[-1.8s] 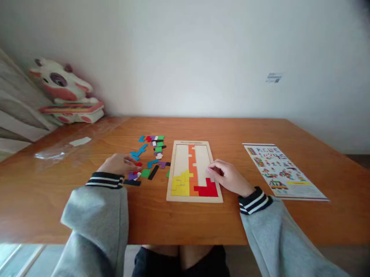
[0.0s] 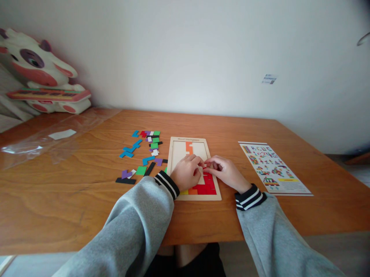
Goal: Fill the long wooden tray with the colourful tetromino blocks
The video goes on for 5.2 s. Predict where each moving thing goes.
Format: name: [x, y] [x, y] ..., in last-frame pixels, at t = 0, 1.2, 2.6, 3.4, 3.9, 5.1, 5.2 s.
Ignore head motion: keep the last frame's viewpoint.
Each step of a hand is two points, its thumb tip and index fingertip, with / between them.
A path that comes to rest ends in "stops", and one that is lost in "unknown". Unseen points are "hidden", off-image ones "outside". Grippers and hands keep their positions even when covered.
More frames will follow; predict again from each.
red tetromino block: [205, 167] [206, 171] [208, 175] stops
red tetromino block: [143, 134] [143, 134] [141, 143] [145, 149] [170, 144] [207, 162] [206, 163]
left hand: [196, 170]/[202, 168] [195, 167]/[200, 167] [147, 144]/[144, 140] [148, 151]/[144, 145] [172, 142]/[169, 139] [185, 167]/[193, 165] [185, 168]/[193, 167]
right hand: [204, 169]/[204, 165] [205, 172]/[204, 169] [208, 164]/[206, 161] stops

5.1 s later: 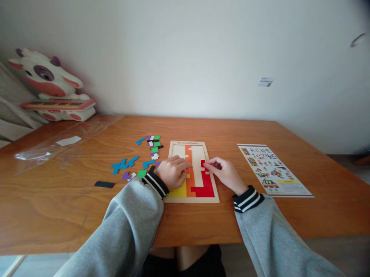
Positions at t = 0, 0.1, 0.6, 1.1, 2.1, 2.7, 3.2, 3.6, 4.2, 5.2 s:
green square block: [155, 150] [155, 150] [155, 150] [155, 150] [172, 149] [198, 167] [197, 171] [196, 171] [197, 182] [197, 183]
left hand: [183, 170]/[191, 168] [183, 171]/[191, 170] [184, 171]/[190, 171] [175, 160]/[180, 154] [169, 150]/[172, 145] [194, 168]/[193, 166] [184, 165]/[187, 164] [184, 166]/[187, 166] [184, 165]/[187, 166] [162, 152]/[164, 147]
right hand: [205, 165]/[206, 166] [204, 166]/[206, 167] [207, 169]/[199, 166] [206, 167]/[201, 164] [208, 166]/[204, 160] [202, 169]/[199, 167] [200, 171]/[198, 169] [198, 174]/[196, 170] [199, 174]/[198, 178] [205, 164]/[200, 164]

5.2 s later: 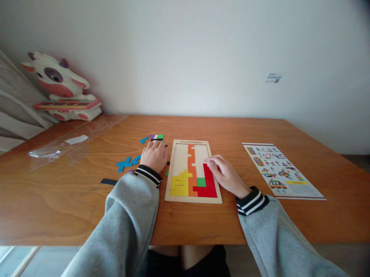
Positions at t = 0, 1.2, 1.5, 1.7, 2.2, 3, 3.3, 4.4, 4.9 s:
green square block: hidden [160, 150] [158, 153] [159, 152] [164, 150] [198, 169] [203, 165] [200, 173] [200, 176]
left hand: [166, 151]/[167, 146] [164, 150]/[162, 148] [162, 152]/[163, 147] [162, 152]/[163, 147] [167, 151]/[167, 148] [195, 172]/[193, 168] [187, 161]/[188, 162] [191, 165]/[186, 169] [190, 165]/[186, 168]
right hand: [209, 163]/[204, 163] [208, 164]/[204, 162] [209, 164]/[204, 163] [209, 165]/[204, 163] [209, 165]/[204, 163] [203, 169]/[202, 168] [207, 166]/[203, 163] [202, 171]/[198, 170] [203, 169]/[199, 168]

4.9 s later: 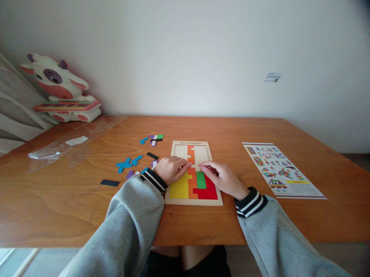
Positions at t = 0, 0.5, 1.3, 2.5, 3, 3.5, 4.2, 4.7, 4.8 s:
green square block: [160, 137] [160, 137] [160, 137] [160, 137] [160, 137] [159, 136] [162, 148] [170, 148] [175, 152]
left hand: [189, 165]/[186, 168] [163, 147]/[165, 143] [165, 148]/[165, 141] [165, 145]/[166, 145] [168, 149]/[167, 147] [167, 147]/[166, 139] [165, 149]/[164, 146] [173, 152]/[171, 149] [178, 157]/[176, 156]
right hand: [203, 169]/[199, 168] [206, 166]/[202, 165] [209, 163]/[205, 162] [208, 161]/[205, 161] [207, 145]/[207, 157] [207, 148]/[206, 158] stops

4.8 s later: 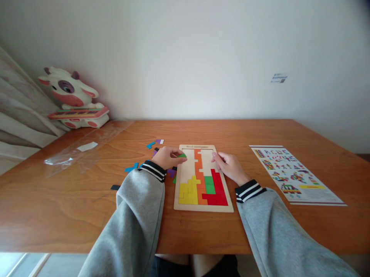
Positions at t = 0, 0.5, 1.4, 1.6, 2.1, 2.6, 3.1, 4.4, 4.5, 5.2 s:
green square block: [182, 156] [184, 180] stops
black straight block: [116, 187] [116, 187] hidden hidden hidden [119, 189] [151, 195] stops
left hand: [185, 161]/[183, 160] [186, 176]/[185, 174] [153, 160]/[153, 161] [138, 164]/[138, 165] [146, 176]/[143, 164] [128, 189]/[124, 181] [154, 194]/[152, 189] [164, 185]/[165, 171] [164, 185]/[166, 171] [173, 178]/[174, 171]

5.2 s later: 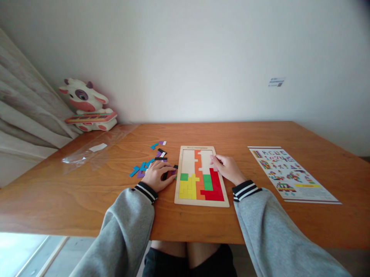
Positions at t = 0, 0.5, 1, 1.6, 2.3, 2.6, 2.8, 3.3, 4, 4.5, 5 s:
long wooden puzzle tray: [199, 174] [199, 174] [200, 174] [201, 173] [208, 172] [208, 172] [208, 174] [207, 175] stops
green square block: [151, 172] [151, 172] [151, 172] [151, 172] [151, 172] [151, 172] [151, 172] [154, 172] [160, 171] [160, 168] [164, 167]
left hand: [174, 175]/[175, 170] [173, 169]/[172, 165] [177, 176]/[176, 173] [177, 172]/[176, 163] [175, 177]/[184, 168] [171, 173]/[177, 166] [164, 171]/[167, 163] [164, 167]/[165, 165] [170, 169]/[169, 166] [172, 167]/[170, 162] [173, 165]/[172, 162]
right hand: [211, 156]/[212, 166] [211, 156]/[212, 165] [215, 159]/[216, 157] [216, 159]/[216, 157] [222, 157]/[221, 156] [222, 158]/[222, 156] [221, 158]/[221, 157] [220, 158]/[220, 157] stops

